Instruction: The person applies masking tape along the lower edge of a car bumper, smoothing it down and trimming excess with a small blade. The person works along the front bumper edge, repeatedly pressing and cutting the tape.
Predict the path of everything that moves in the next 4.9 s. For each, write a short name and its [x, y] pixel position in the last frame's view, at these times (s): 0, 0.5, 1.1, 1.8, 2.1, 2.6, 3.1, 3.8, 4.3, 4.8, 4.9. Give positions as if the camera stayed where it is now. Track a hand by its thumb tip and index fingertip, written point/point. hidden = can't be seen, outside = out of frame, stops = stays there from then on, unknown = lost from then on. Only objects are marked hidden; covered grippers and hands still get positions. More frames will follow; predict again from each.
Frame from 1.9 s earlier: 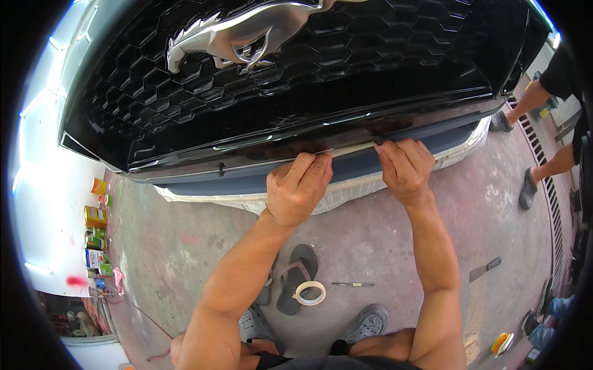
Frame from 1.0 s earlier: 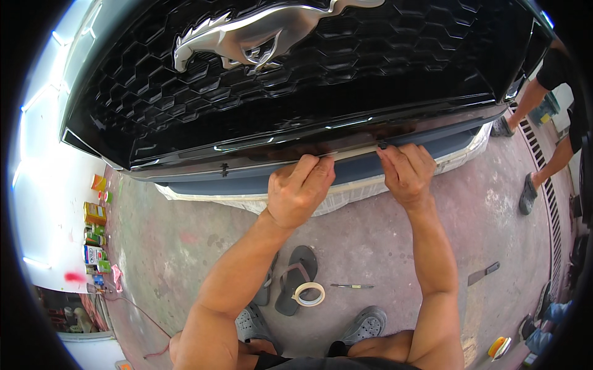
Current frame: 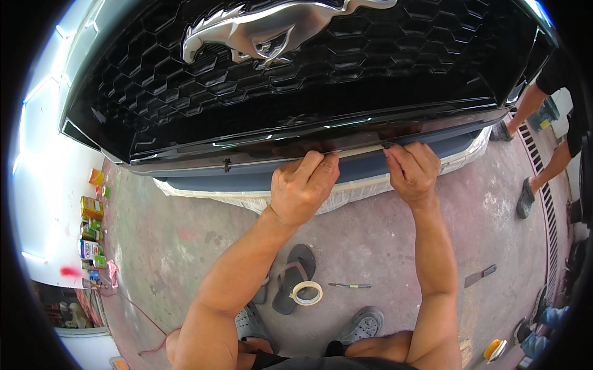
left hand: [331, 162]/[334, 156] [330, 163]/[333, 156] [330, 161]/[334, 156] [330, 164]/[333, 161] [329, 162]/[332, 158] [329, 158]/[333, 156] [332, 153]/[329, 154] [347, 151]/[349, 129] [337, 147]/[334, 117] [241, 260]/[250, 258] [226, 275]/[226, 259]
right hand: [388, 149]/[390, 146] [391, 147]/[393, 146] [389, 148]/[390, 148] [389, 149]/[390, 148] [389, 149]/[390, 147] [387, 150]/[391, 149] [386, 147]/[390, 146] [363, 149]/[390, 158] [382, 141]/[407, 154] [349, 251]/[351, 245] [338, 284]/[338, 276]

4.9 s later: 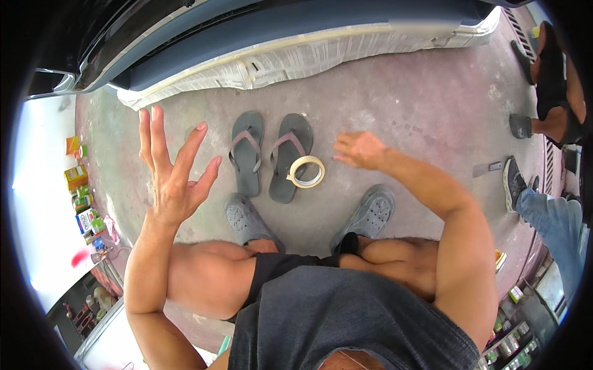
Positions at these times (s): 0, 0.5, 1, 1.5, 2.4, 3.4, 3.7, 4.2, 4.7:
slim metal utility knife: [351, 156] [337, 155] [369, 92] outside outside outside outside outside [358, 142]
left hand: [204, 157]/[198, 128] [201, 154]/[187, 122] [202, 165]/[193, 137] [217, 167]/[212, 140] [218, 170]/[215, 143] [222, 167]/[218, 140] [222, 167]/[218, 139] unknown
right hand: [339, 159]/[339, 150] [345, 159]/[339, 152] [367, 95]/[356, 75] outside outside outside outside outside [357, 141]/[353, 136]

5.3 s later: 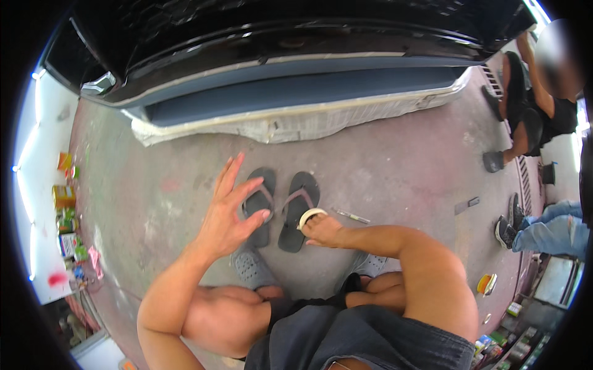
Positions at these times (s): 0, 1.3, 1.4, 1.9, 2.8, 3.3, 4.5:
roll of masking tape: [313, 220] [457, 123] [455, 121] [431, 127] [407, 119] [400, 116] [401, 217]
strip of masking tape: hidden hidden hidden hidden [365, 111] [348, 110] [400, 123]
left hand: [263, 216]/[259, 180] [423, 133]/[422, 125] [421, 127]/[419, 122] [415, 126]/[408, 127] [382, 117]/[354, 101] [362, 113]/[340, 101] [395, 127]/[388, 119]
right hand: [308, 240]/[306, 229] [438, 151]/[431, 138] [441, 146]/[434, 133] [425, 140]/[420, 101] [392, 125]/[376, 114] [378, 121]/[371, 126] [417, 133]/[413, 127]

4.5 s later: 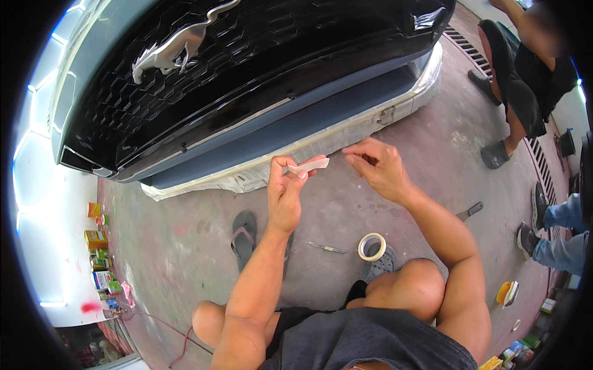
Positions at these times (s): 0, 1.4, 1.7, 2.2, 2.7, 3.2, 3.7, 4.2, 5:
strip of masking tape: [310, 166] [315, 127] [322, 124] [312, 105] [310, 100] [312, 97] stops
left hand: [305, 172]/[295, 166] [298, 133]/[291, 126] [304, 136]/[301, 131] [289, 118]/[290, 111] [285, 114]/[287, 106] [289, 112]/[289, 107] stops
right hand: [351, 164]/[349, 157] [340, 123]/[340, 120] [346, 119]/[346, 116] [340, 100]/[335, 95] [338, 97]/[331, 91] [339, 94]/[333, 88] stops

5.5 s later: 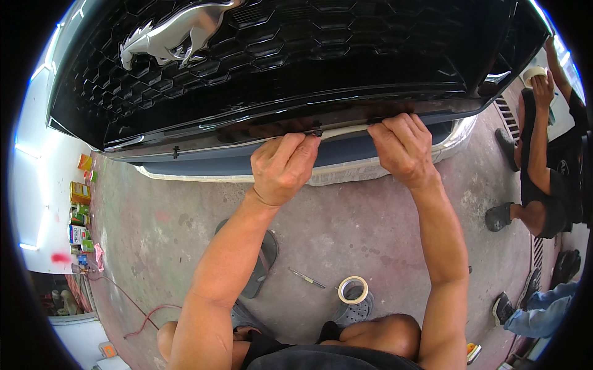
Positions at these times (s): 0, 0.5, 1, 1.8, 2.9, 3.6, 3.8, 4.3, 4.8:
left hand: [311, 140]/[313, 138] [328, 154]/[320, 140] [317, 142]/[322, 138] stops

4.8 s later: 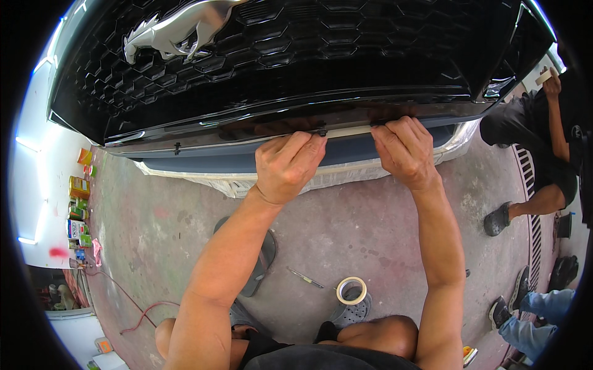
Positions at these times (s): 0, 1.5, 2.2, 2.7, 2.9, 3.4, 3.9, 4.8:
slim metal utility knife: [305, 277] [305, 277] [305, 277] [305, 277] [305, 277] [305, 277] [305, 277] [330, 269]
strip of masking tape: [348, 131] [349, 128] [346, 125] [351, 125] [348, 123] [346, 123] [350, 123] [358, 122]
left hand: [320, 139]/[319, 138] [320, 135]/[317, 134] [320, 132]/[312, 130] [320, 130]/[297, 141] [313, 127]/[296, 141] [312, 127]/[293, 140] [231, 245]/[222, 243] [229, 281]/[232, 259]
right hand: [380, 132]/[376, 127] [379, 131]/[378, 127] [371, 125]/[379, 125] [369, 128]/[389, 132] [365, 120]/[388, 127] [372, 118]/[401, 131] [364, 216]/[365, 213] [327, 264]/[325, 255]

